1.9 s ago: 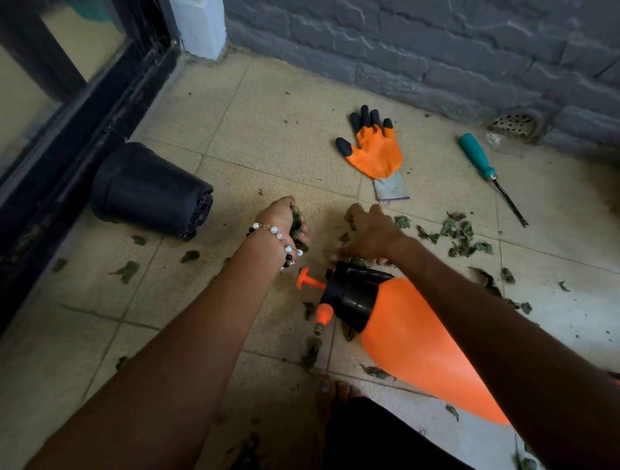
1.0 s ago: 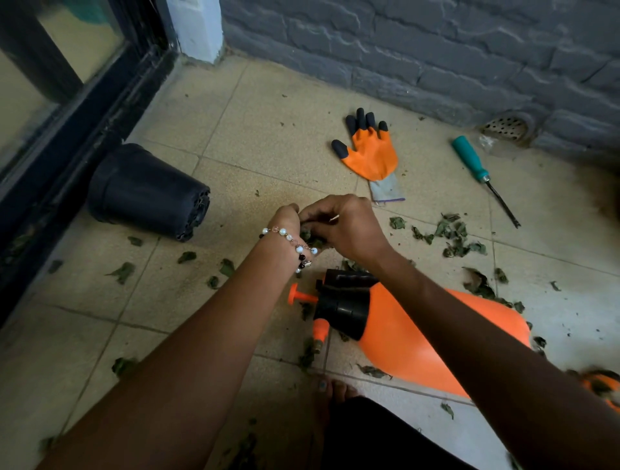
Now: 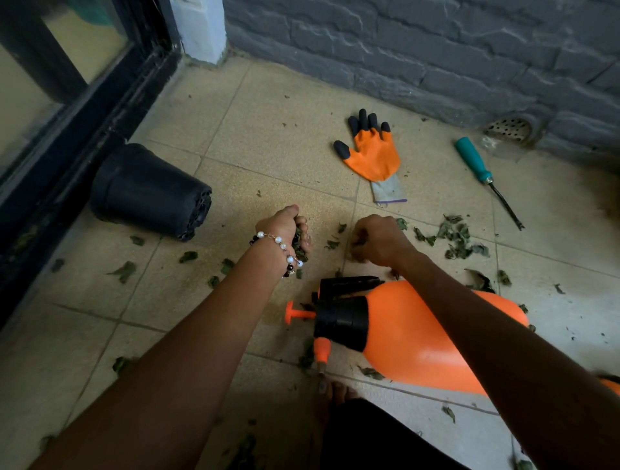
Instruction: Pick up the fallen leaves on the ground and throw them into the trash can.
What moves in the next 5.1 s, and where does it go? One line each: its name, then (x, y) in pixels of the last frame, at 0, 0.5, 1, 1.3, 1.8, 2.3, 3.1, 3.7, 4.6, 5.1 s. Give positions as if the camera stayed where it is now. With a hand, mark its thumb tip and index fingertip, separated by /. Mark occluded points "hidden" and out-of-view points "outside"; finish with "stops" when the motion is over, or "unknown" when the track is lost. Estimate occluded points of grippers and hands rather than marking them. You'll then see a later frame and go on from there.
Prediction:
bunch of dry green leaves: (298, 239) (299, 247) (315, 244) (312, 238) (301, 241) (309, 247) (378, 251) (368, 235) (382, 242) (385, 235)
left hand: (298, 210)/(302, 223) (298, 215)/(302, 228) (317, 215)/(326, 226) (312, 215)/(318, 223) (307, 214)/(308, 225) (310, 220)/(315, 231) (382, 228)/(387, 234) (376, 211)/(374, 215) (380, 213)/(399, 223) (392, 205)/(386, 221)
right hand: (353, 253)/(355, 243) (334, 246)/(335, 236) (329, 221)/(333, 216) (319, 230)/(302, 226) (348, 244)/(337, 228) (356, 254)/(359, 250) (403, 243)/(381, 237) (452, 246)/(442, 219) (399, 249)/(385, 241) (460, 260)/(466, 246)

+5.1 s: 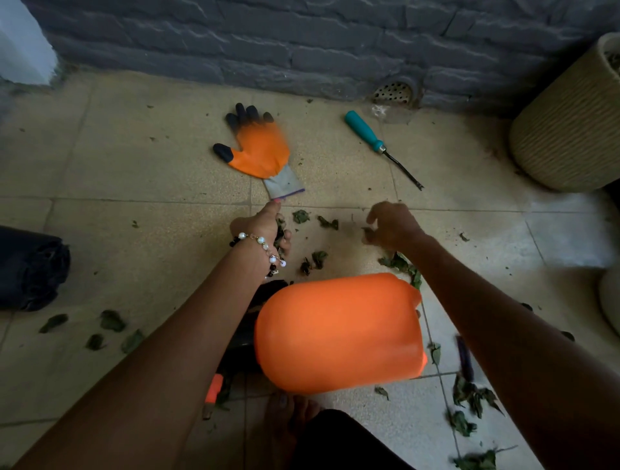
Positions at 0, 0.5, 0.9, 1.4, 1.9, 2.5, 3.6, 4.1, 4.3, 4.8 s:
bunch of dry green leaves: (281, 234) (259, 234) (263, 239) (268, 243) (285, 246) (285, 232) (346, 246) (330, 233) (338, 236) (346, 239)
left hand: (281, 201)/(277, 220) (260, 203)/(259, 222) (263, 207)/(263, 224) (268, 210)/(268, 229) (271, 213)/(289, 222) (284, 212)/(282, 225) (345, 221)/(349, 225) (333, 212)/(326, 219) (340, 210)/(336, 220) (350, 213)/(347, 223)
right hand: (366, 237)/(370, 221) (305, 232)/(290, 205) (302, 268)/(307, 229) (318, 247)/(315, 239) (282, 219)/(273, 229) (332, 229)/(318, 208) (367, 243)/(348, 223) (376, 278)/(356, 269) (401, 247)/(391, 240) (401, 292)/(401, 251)

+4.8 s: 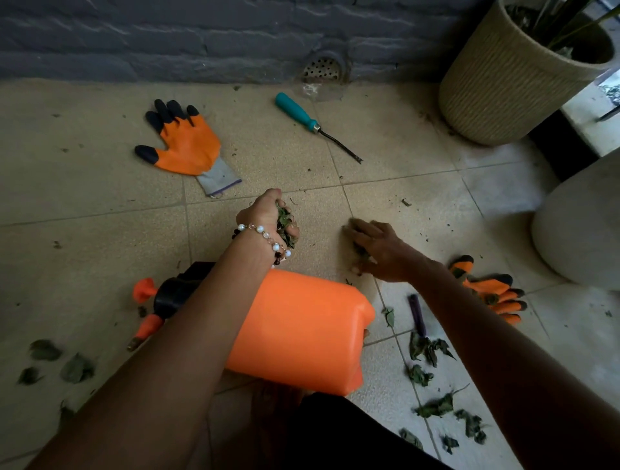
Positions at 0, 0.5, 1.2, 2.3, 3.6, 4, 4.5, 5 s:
bunch of dry green leaves: (285, 223) (282, 219) (291, 245) hidden hidden hidden hidden hidden
left hand: (285, 196)/(281, 206) (284, 189)/(279, 202) (299, 204)/(294, 216) unknown
right hand: (353, 266)/(347, 226) (377, 239)/(377, 231) (361, 279)/(374, 275) unknown

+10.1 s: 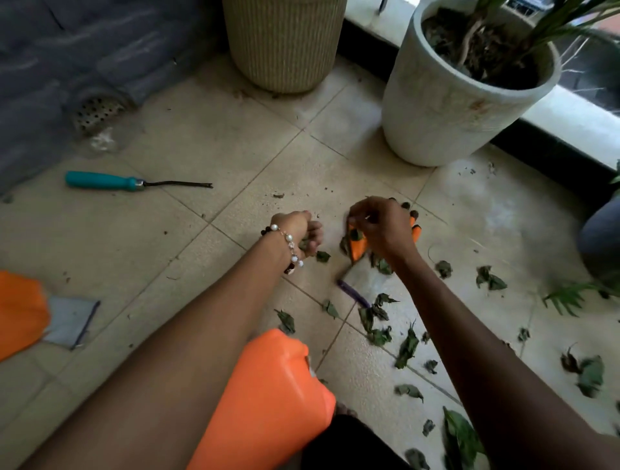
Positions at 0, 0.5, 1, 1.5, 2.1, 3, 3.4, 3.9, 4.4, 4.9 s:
bunch of dry green leaves: (305, 243) hidden hidden hidden (332, 254) (345, 259) (361, 270) (380, 268) (379, 263) (379, 270)
left hand: (308, 215)/(319, 227) (278, 219)/(290, 228) (265, 226)/(275, 235) (267, 233)/(276, 242) (331, 230)/(343, 241) (350, 239)/(361, 252) (369, 235)/(364, 252) (382, 254)/(384, 257) (380, 249)/(385, 253) (382, 258)/(387, 261)
right hand: (351, 219)/(351, 212) (339, 239)/(332, 231) (312, 250)/(303, 242) (330, 268)/(322, 270) (369, 233)/(356, 218) (388, 234)/(387, 222) (369, 276)/(363, 241) (436, 282)/(430, 265) (467, 283)/(475, 263) (451, 288)/(452, 259)

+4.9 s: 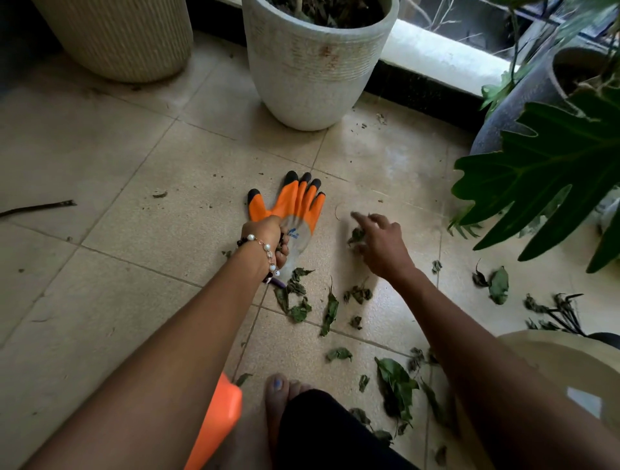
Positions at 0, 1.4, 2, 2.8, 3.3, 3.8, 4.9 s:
bunch of dry green leaves: (281, 244) (234, 255) (225, 254) (139, 267) (132, 274) (162, 266) (196, 253)
left hand: (283, 231)/(284, 232) (231, 243)/(232, 244) (231, 234)/(237, 242) (146, 251)/(131, 252) (137, 261)/(127, 260) (167, 251)/(162, 252) (187, 239)/(191, 237)
right hand: (361, 242)/(356, 214) (294, 313)/(277, 277) (235, 242)/(232, 229) (236, 311)/(231, 294) (202, 333)/(194, 334) (234, 261)/(227, 267) (250, 244)/(249, 237)

